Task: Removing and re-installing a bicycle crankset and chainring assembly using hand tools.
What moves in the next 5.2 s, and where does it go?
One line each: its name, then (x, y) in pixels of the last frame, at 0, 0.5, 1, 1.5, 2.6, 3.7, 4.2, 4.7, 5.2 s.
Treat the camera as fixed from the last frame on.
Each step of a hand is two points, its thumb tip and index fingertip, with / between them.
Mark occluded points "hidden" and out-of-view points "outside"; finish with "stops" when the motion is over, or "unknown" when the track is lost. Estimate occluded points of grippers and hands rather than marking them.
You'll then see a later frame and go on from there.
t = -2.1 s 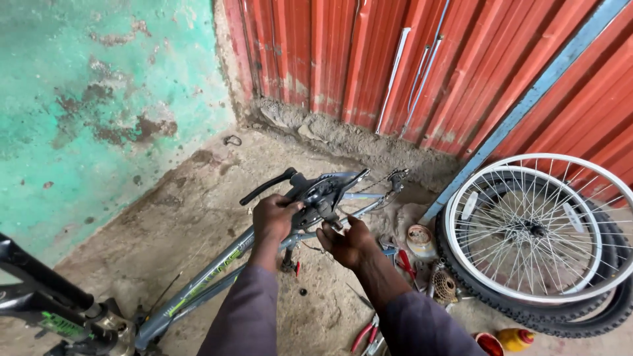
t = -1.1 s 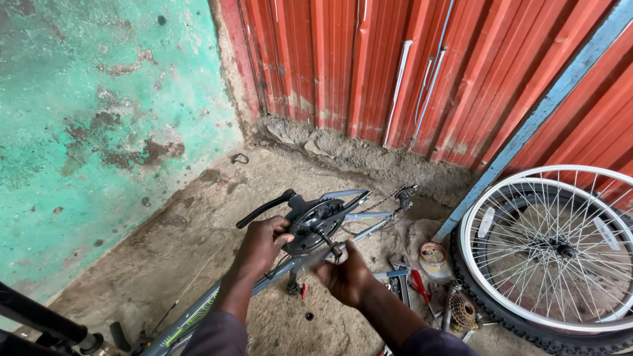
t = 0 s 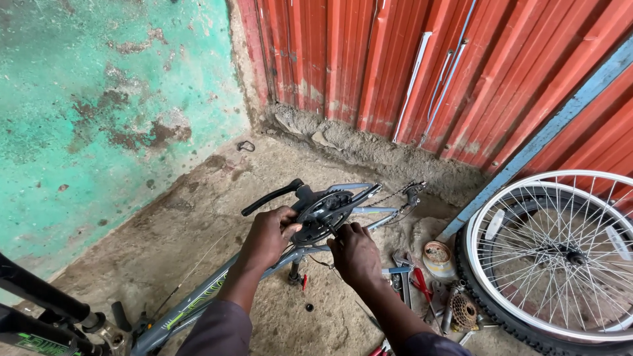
black-handled socket wrench: (335, 237) (332, 255) (346, 223) (327, 257) (341, 239) (339, 227) (323, 250) (335, 243) (338, 230)
left hand: (294, 223)/(295, 215) (286, 234)/(293, 217) (298, 227)/(293, 217) (294, 228)/(292, 223) stops
right hand: (330, 244)/(337, 241) (331, 238)/(341, 238) (362, 240)/(334, 257) (345, 223)/(355, 224) (344, 247)/(345, 261) (368, 222)/(328, 243) (353, 259)/(365, 254) (333, 234)/(335, 237) (370, 232)/(371, 241)

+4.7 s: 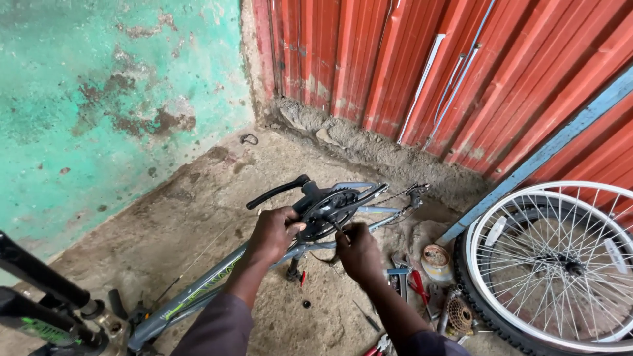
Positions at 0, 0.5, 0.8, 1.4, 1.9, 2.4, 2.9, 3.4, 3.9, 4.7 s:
black-handled socket wrench: (340, 240) (341, 227) (321, 247) (339, 217) (321, 250) (338, 230) (331, 225) (334, 242) (352, 234) (319, 236)
right hand: (338, 231)/(340, 233) (373, 231)/(373, 240) (348, 221)/(351, 226) (374, 228)/(370, 240) (334, 227)/(343, 226) (336, 235)/(341, 228) (367, 217)/(368, 223) (335, 223)/(341, 226) (377, 208)/(368, 214) (331, 233)/(332, 238)

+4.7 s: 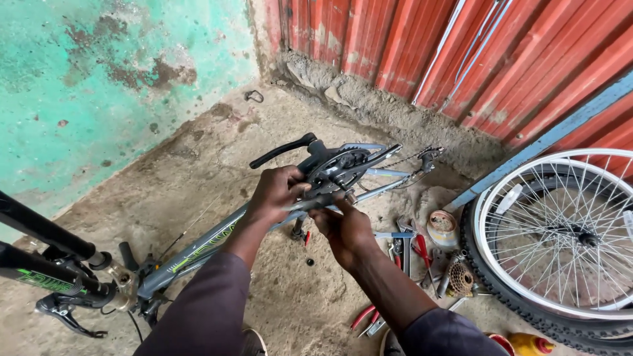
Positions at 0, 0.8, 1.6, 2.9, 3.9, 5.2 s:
black-handled socket wrench: (324, 201) (319, 201) (341, 197) (335, 215) (334, 213) (327, 202)
right hand: (337, 198)/(338, 203) (315, 207)/(324, 196) (336, 190)/(349, 189) (343, 191)/(337, 200) (344, 192)/(347, 193) (376, 200)/(363, 213)

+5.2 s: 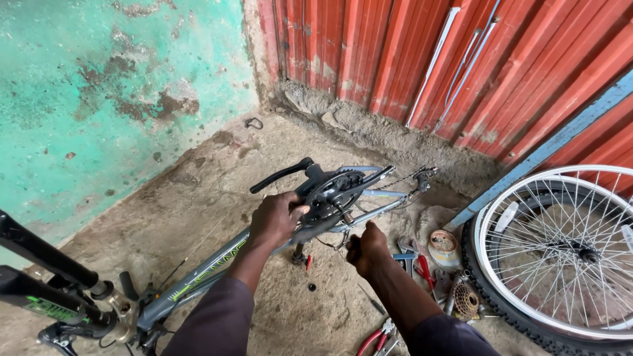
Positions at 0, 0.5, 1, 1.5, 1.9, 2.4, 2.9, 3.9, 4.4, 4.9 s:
black-handled socket wrench: (326, 225) (340, 230) (331, 229) (361, 204) (327, 235) (359, 210) (332, 235) (339, 232) (325, 233) (350, 221)
right hand: (373, 222)/(362, 235) (344, 210)/(339, 223) (367, 209)/(363, 218) (370, 213)/(351, 228) (351, 205)/(356, 210) (371, 213)/(361, 229) (330, 215)/(342, 220) (339, 212)/(342, 216) (361, 211)/(350, 220) (370, 210)/(358, 223)

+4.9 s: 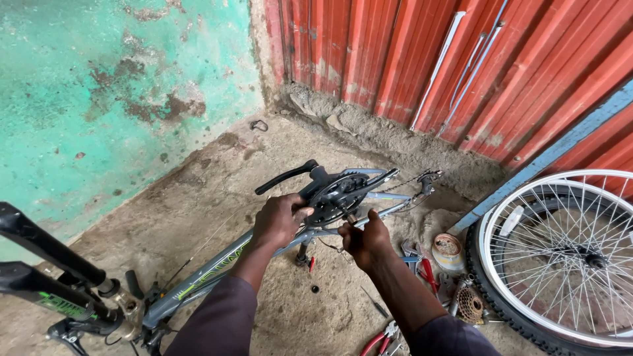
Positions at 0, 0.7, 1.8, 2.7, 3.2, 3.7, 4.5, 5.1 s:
black-handled socket wrench: (353, 222) (353, 208) (354, 219) (344, 232) (340, 236) (358, 212) (354, 214) (358, 211)
black crankset with chainrings: (337, 199) (337, 200) (337, 199) (337, 200) (336, 200) (335, 201) (335, 201) (363, 177)
left hand: (305, 210)/(302, 209) (305, 210)/(303, 208) (306, 210)/(304, 207) (306, 211)/(303, 209) (306, 211)/(303, 210) (306, 211)/(303, 209) (305, 232)/(299, 235) (364, 196)/(375, 175)
right hand: (374, 211)/(361, 224) (368, 214)/(342, 223) (368, 198)/(356, 211) (338, 232)/(345, 224) (339, 234)/(343, 222) (363, 221)/(363, 208) (365, 221)/(362, 207) (371, 215)/(368, 215)

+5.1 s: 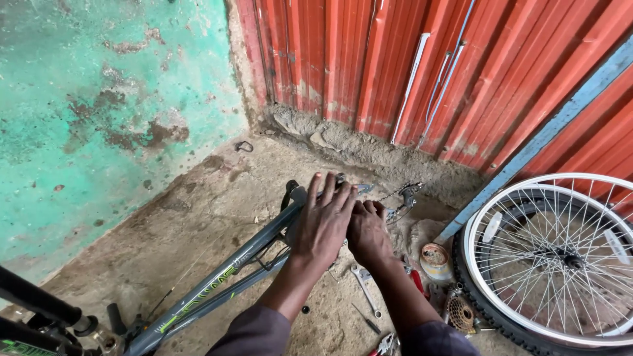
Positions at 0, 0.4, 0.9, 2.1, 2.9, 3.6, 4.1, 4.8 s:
black-handled socket wrench: (340, 225) (342, 223) (337, 230) (342, 228) (335, 236) (317, 245) (333, 230) (337, 214)
black crankset with chainrings: (339, 193) (319, 216) (316, 216) (317, 217) (318, 212) (318, 216) (317, 210) (316, 211)
left hand: (341, 212)/(351, 190) (299, 231)/(287, 223) (295, 244)/(280, 239) (296, 251)/(274, 215) (289, 246)/(273, 206) (306, 250)/(270, 211) (294, 250)/(271, 210) (291, 248)/(271, 208)
right hand: (352, 229)/(349, 229) (343, 229)/(343, 225) (342, 232)/(338, 226) (333, 235)/(345, 220) (324, 240)/(335, 231) (324, 235)/(313, 248) (316, 233)/(331, 230) (334, 216)/(344, 207)

